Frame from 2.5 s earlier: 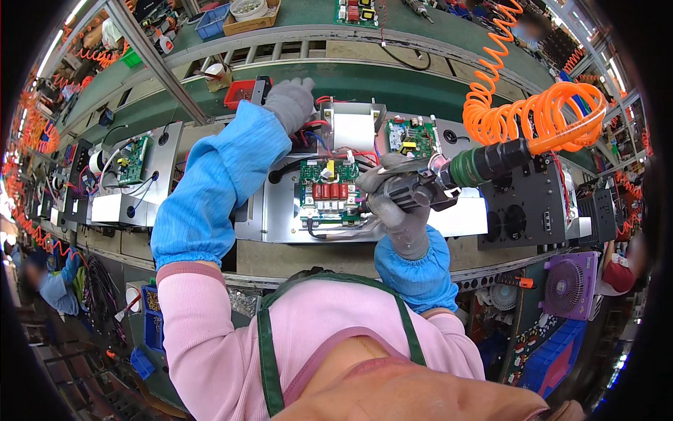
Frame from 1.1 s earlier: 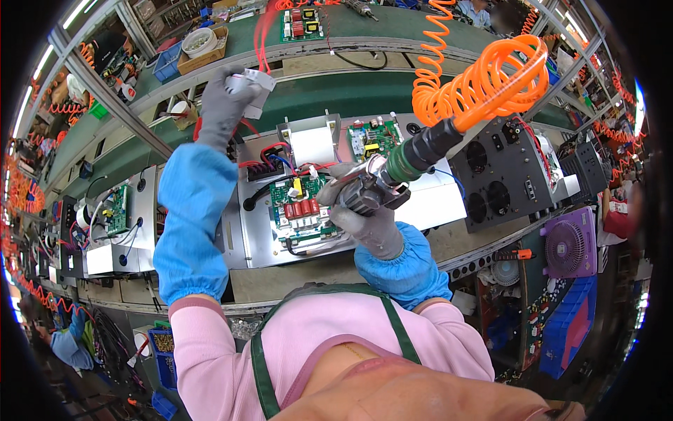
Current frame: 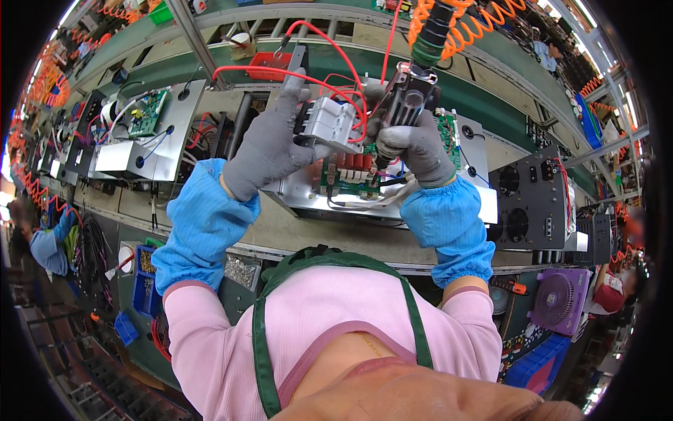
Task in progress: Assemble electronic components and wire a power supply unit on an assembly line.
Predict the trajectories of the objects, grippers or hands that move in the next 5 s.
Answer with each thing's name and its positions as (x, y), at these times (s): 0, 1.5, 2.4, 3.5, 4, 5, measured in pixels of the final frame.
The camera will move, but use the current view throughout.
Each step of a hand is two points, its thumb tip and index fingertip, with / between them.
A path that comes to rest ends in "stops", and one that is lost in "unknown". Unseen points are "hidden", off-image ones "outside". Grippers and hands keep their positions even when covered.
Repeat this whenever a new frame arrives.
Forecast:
pneumatic screwdriver: (410, 93) (417, 98) (416, 94) (453, 118) (364, 121) (373, 103)
white circuit breaker with red wires: (328, 123) (349, 137) (362, 151) (307, 145) (310, 142) (333, 139)
left hand: (325, 151)/(306, 75) (353, 85)/(328, 103) (345, 179)/(366, 116) (284, 162)/(310, 113) (290, 161)/(318, 107) (274, 151)/(290, 144)
right hand: (386, 133)/(369, 99) (394, 123)/(378, 91) (398, 120)/(380, 91) (426, 126)/(410, 94) (331, 144)/(336, 115) (339, 134)/(346, 118)

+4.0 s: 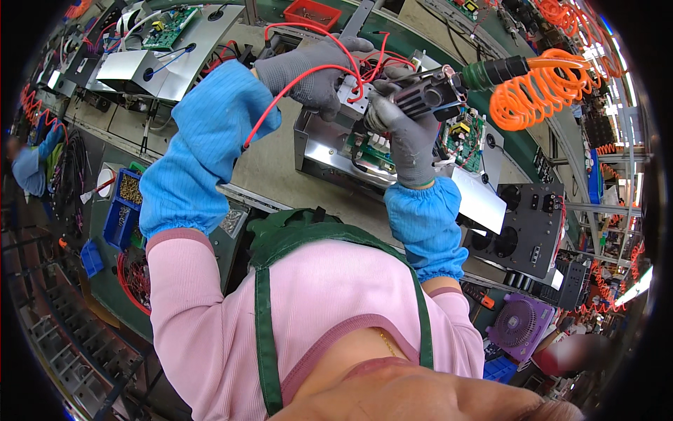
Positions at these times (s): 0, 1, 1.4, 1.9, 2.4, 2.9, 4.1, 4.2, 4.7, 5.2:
pneumatic screwdriver: (423, 96) (435, 82) (436, 73) (431, 68) (427, 67) (418, 53) (437, 52) (437, 53) (432, 51) (427, 53)
white circuit breaker with red wires: (353, 97) (347, 100) (359, 101) (362, 106) (352, 115) (347, 112) (360, 108) (357, 107) (350, 106) (344, 108)
left hand: (325, 110)/(373, 64) (307, 94)/(325, 92) (317, 99)/(331, 93) (303, 161)/(312, 151) (364, 158)/(370, 147) (353, 150)/(369, 148) (149, 188)/(142, 181) (151, 186)/(142, 180) (139, 185)/(136, 183) (151, 156)/(151, 156)
right hand: (382, 106)/(395, 79) (387, 98)/(396, 86) (399, 86)/(399, 76) (399, 89)/(397, 79) (394, 89)/(396, 79) (388, 78)/(388, 68) (407, 69)/(408, 63) (405, 69)/(405, 64) (398, 68)/(404, 61) (400, 70)/(396, 65)

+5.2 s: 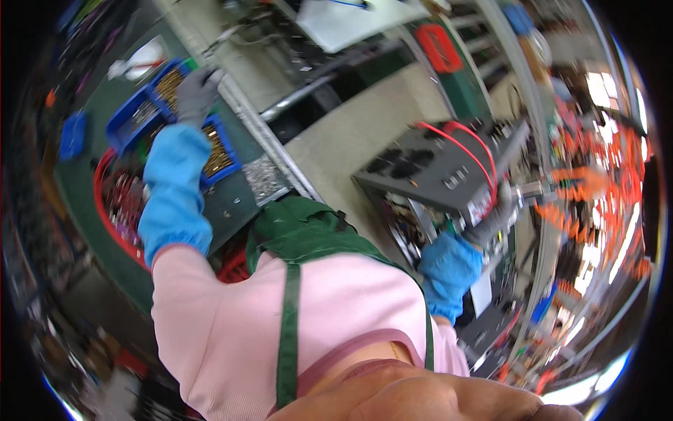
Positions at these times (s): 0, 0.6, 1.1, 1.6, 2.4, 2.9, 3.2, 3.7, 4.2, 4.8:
pneumatic screwdriver: (528, 192) (567, 243) (563, 268) (557, 265) (557, 270) (551, 284) (546, 295) (545, 301) (548, 296) (550, 216)
white circuit breaker with red wires: (480, 205) (450, 219) (450, 219) (450, 219) (450, 219) (450, 219) (436, 205) (445, 199) (462, 198) (472, 193)
brass screw: hidden hidden (469, 167) (474, 172) (473, 179) (494, 186) (492, 187) (507, 208) (516, 211) (491, 128)
left hand: (224, 72)/(220, 70) (414, 143)/(419, 140) (465, 163)/(471, 162) (467, 169)/(476, 167) (469, 175)/(474, 174) (409, 194)/(412, 177) (415, 237)/(422, 208) (433, 220)/(433, 192) (460, 215)/(453, 207) (465, 204)/(456, 196)
right hand: (506, 186)/(503, 177) (558, 239)/(554, 230) (572, 287)/(593, 258) (570, 273)/(588, 249) (566, 284)/(584, 256) (563, 302)/(575, 281) (557, 315)/(573, 296) (556, 322)/(569, 305) (558, 316)/(570, 299) (566, 222)/(569, 209)

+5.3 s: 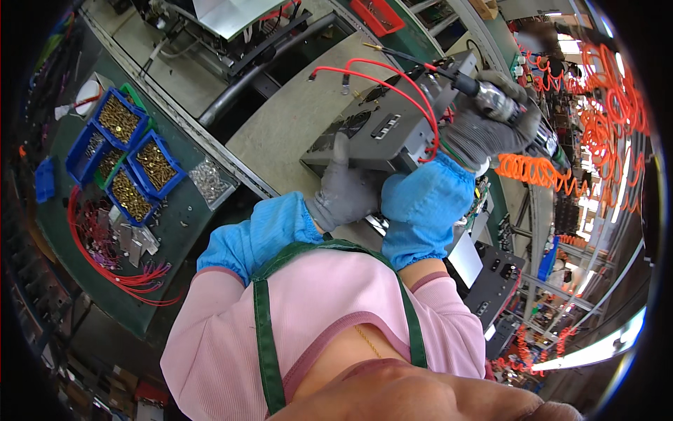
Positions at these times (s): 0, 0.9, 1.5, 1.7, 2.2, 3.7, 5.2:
pneumatic screwdriver: (507, 109) (504, 95) (487, 68) (481, 62) (476, 49) outside outside
white circuit breaker with red wires: (387, 126) (396, 135) (382, 119) (381, 119) (375, 113) (382, 114) (382, 115)
brass screw: (371, 46) (385, 80) (359, 83) (352, 86) (350, 84) (351, 58) (359, 56)
left hand: (349, 137)/(398, 147) (370, 141)/(407, 140) (354, 126)/(396, 126) (353, 125)/(395, 126) (350, 120)/(391, 120) (354, 124)/(393, 123) (355, 126)/(391, 125)
right hand: (544, 118)/(537, 101) (546, 91)/(534, 64) (531, 55)/(510, 32) (522, 45)/(500, 22) (514, 30)/(490, 9) outside outside

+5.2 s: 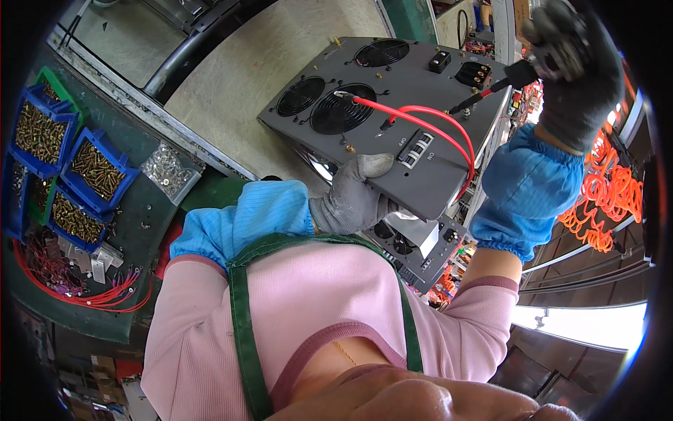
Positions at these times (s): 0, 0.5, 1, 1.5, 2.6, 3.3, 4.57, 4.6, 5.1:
pneumatic screwdriver: (557, 60) (479, 29) (412, 19) (419, 17) (554, 68) (597, 154) (596, 159) (597, 160) (619, 153)
brass screw: (445, 114) (443, 128) (434, 130) (439, 130) (429, 124) stops
brass screw: hidden hidden hidden hidden hidden (312, 73) hidden hidden (435, 59)
left hand: (382, 151)/(411, 146) (385, 152)/(414, 149) (385, 152)/(417, 144) (387, 147)/(419, 138) (43, 113)/(39, 101) (283, 75)/(307, 63) (321, 72)/(342, 55) (322, 70)/(341, 53) (286, 144)/(308, 159)

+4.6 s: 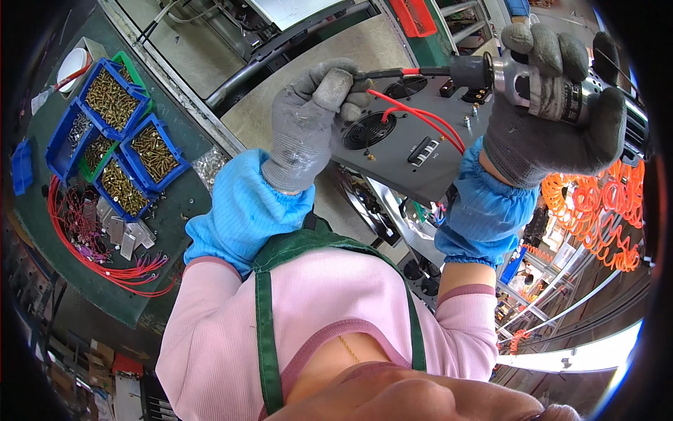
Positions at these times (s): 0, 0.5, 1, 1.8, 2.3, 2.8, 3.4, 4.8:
pneumatic screwdriver: (552, 94) (577, 84) (531, 92) (474, 59) (442, 62) (424, 55) (360, 66) (362, 57)
brass screw: hidden (406, 59) (402, 161) (399, 155) (399, 160) (422, 176) (424, 181) (416, 180)
left hand: (335, 75)/(350, 67) (313, 137)/(333, 162) (380, 147)/(421, 162) (392, 152)/(421, 154) (392, 153)/(426, 157) (394, 154)/(427, 154) (385, 155)/(417, 163) (389, 156)/(417, 162)

